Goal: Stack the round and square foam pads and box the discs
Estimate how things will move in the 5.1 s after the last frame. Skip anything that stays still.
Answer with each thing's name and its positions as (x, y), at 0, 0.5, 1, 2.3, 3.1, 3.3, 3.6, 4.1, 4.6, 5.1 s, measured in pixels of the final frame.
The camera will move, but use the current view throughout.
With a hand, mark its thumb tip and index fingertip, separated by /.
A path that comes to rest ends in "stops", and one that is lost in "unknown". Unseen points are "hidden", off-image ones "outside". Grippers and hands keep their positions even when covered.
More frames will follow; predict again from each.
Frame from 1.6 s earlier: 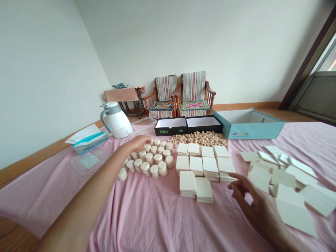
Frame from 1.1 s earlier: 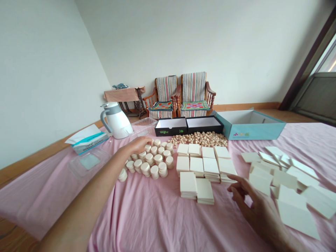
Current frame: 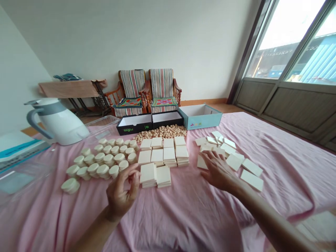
square cream foam pad: (203, 162) (182, 168) (162, 173) (159, 176) (158, 177) (159, 175) (159, 175) (159, 175) hidden hidden
square cream foam pad: (220, 177) (220, 177) (220, 177) (220, 177) (220, 177) (220, 177) (218, 176) (164, 175) (158, 175) (158, 175)
left hand: (136, 176)/(136, 165) (132, 171)/(132, 163) (137, 170)/(138, 166) (135, 169)/(136, 168) (133, 170)/(134, 165) (132, 169)/(130, 162) stops
right hand: (203, 167)/(199, 155) (184, 175)/(180, 163) (175, 177)/(170, 168) (168, 184)/(161, 180) (162, 187)/(154, 178) (186, 178)/(179, 170) (226, 182)/(215, 168) (166, 179)/(168, 173) (193, 163)/(193, 161) (205, 160)/(206, 153)

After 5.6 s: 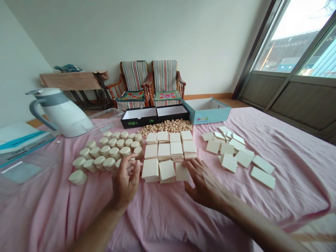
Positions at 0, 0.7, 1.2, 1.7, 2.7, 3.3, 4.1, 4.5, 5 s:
square cream foam pad: (213, 146) (213, 146) (211, 146) (182, 171) (180, 169) hidden hidden hidden hidden
square cream foam pad: (208, 137) (208, 137) (208, 137) (208, 137) (206, 137) (183, 167) (179, 168) (179, 168) hidden
square cream foam pad: hidden hidden hidden (218, 144) (218, 144) (218, 144) (215, 145) (200, 145) (177, 169)
left hand: (139, 163)/(136, 156) (138, 163)/(136, 156) (145, 166)/(148, 162) (156, 170)/(158, 167) (152, 169)/(155, 168) (152, 169)/(155, 168) (150, 168)/(153, 167) stops
right hand: (189, 181)/(183, 170) (184, 179)/(176, 172) (212, 150)/(212, 143) (187, 180)/(179, 167) (204, 138)/(210, 135) (190, 176)/(179, 155) (215, 149)/(216, 141) (201, 153)/(197, 140) (177, 176)/(170, 166)

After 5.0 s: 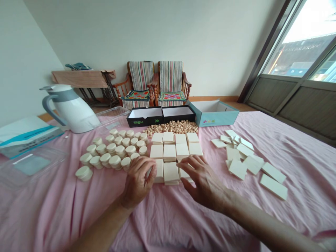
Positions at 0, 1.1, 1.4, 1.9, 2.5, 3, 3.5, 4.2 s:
square cream foam pad: (218, 143) (218, 143) (217, 142) (218, 148) (217, 143) (184, 167) (187, 170) (187, 170)
right hand: (183, 178)/(176, 168) (222, 140)/(221, 139) (215, 145)/(218, 141) (219, 154)/(211, 145) (214, 147)/(212, 138) (183, 165)/(187, 161) (227, 149)/(220, 143) (215, 141)/(210, 137)

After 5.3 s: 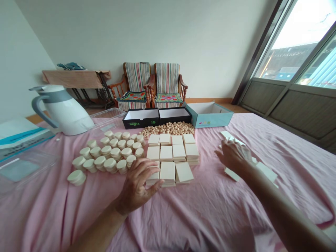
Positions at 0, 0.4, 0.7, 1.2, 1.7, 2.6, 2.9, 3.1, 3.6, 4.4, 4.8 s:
square cream foam pad: hidden (224, 148) (223, 149) (181, 168) (185, 169) (192, 165) stops
square cream foam pad: hidden hidden hidden hidden hidden hidden (240, 142) (243, 139) (208, 172) (201, 172) (203, 170)
left hand: (160, 179)/(160, 173) (162, 179)/(163, 175) (163, 178)/(164, 175) (163, 178)/(164, 174) (166, 181)/(172, 173) (205, 211)/(207, 207) (205, 207)/(208, 206) (205, 209)/(209, 205) (203, 211)/(201, 217) (218, 203)/(220, 203) (195, 186)/(200, 190)
right hand: (217, 151)/(222, 149) (222, 152)/(229, 147) (220, 149)/(225, 147) (180, 164)/(185, 161) (194, 180)/(189, 165) (227, 145)/(225, 139) (238, 145)/(235, 141) (238, 143)/(238, 138) (203, 173)/(206, 170) (206, 176)/(203, 167) (234, 173)/(235, 167)

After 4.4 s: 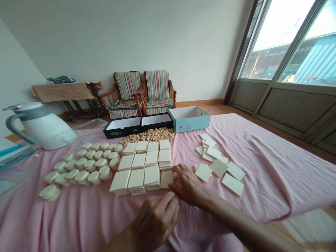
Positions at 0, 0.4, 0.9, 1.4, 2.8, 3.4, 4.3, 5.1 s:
square cream foam pad: (204, 172) (204, 171) (181, 176) (168, 177) hidden hidden hidden hidden
square cream foam pad: (197, 167) (197, 167) (197, 167) (200, 170) (167, 177) (166, 177) hidden hidden
square cream foam pad: hidden hidden (211, 152) (211, 152) (211, 152) (212, 152) (167, 173) (166, 173)
left hand: (176, 209)/(180, 209) (164, 193)/(169, 197) (162, 181)/(167, 176) (151, 168)/(154, 165) (151, 168)/(153, 170) stops
right hand: (175, 183)/(173, 173) (204, 176)/(206, 171) (183, 185)/(179, 173) (199, 173)/(193, 164) (177, 188)/(172, 170) (214, 157)/(214, 150) (172, 180)/(173, 167) (206, 147)/(208, 140)

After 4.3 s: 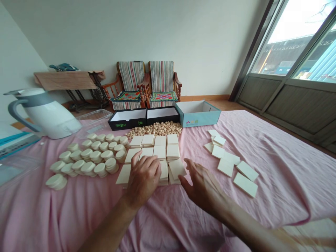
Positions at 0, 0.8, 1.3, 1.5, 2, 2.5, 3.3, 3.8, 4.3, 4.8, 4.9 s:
square cream foam pad: (219, 140) (218, 139) (216, 137) (216, 137) (192, 155) (175, 168) stops
square cream foam pad: hidden hidden hidden hidden (216, 140) (216, 140) (216, 140) (216, 139) (213, 140) (188, 169) (192, 167)
left hand: (160, 164)/(162, 166) (159, 163)/(162, 165) (160, 163)/(162, 165) (159, 164)/(161, 166) (159, 164)/(162, 165) (159, 164)/(162, 165) (159, 164)/(162, 166) (161, 165)/(164, 165) (173, 177)/(179, 173) (177, 181)/(177, 175) (178, 182)/(178, 174)
right hand: (182, 176)/(183, 163) (215, 144)/(218, 137) (215, 138)/(214, 132) (215, 141)/(217, 135) (195, 161)/(191, 149) (184, 195)/(179, 201) (190, 185)/(183, 183) (217, 143)/(215, 137) (211, 145)/(213, 139) (195, 176)/(187, 166) (197, 174)/(189, 164)

